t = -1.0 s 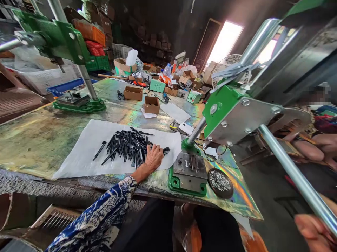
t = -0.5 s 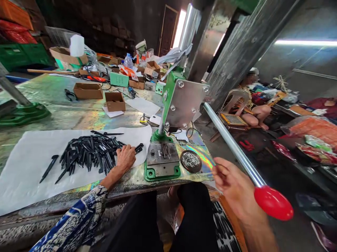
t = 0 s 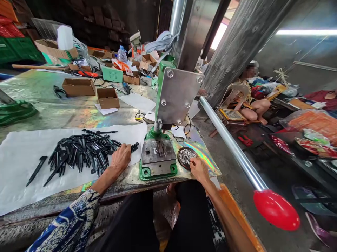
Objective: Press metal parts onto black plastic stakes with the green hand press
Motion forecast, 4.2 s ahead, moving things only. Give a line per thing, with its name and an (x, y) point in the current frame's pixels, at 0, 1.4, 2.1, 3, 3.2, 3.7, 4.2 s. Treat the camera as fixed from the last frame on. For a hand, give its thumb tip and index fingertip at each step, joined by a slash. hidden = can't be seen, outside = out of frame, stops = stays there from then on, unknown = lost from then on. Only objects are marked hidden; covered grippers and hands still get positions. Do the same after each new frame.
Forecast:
black plastic stake: hidden (117, 145) (133, 183) (142, 191) (143, 190) (141, 176) (150, 153)
small silver metal part: hidden hidden (161, 184) (158, 192) (159, 189) hidden hidden
left hand: (126, 151)/(130, 149) (120, 145)/(119, 147) (143, 186)/(142, 180) (150, 191)/(149, 192) (150, 192)/(148, 191) (151, 175)/(151, 174) (157, 153)/(156, 155)
right hand: (191, 163)/(189, 162) (192, 159)/(191, 160) (163, 182)/(163, 178) (161, 191)/(160, 194) (161, 190)/(160, 192) (155, 177)/(156, 181) (158, 164)/(157, 158)

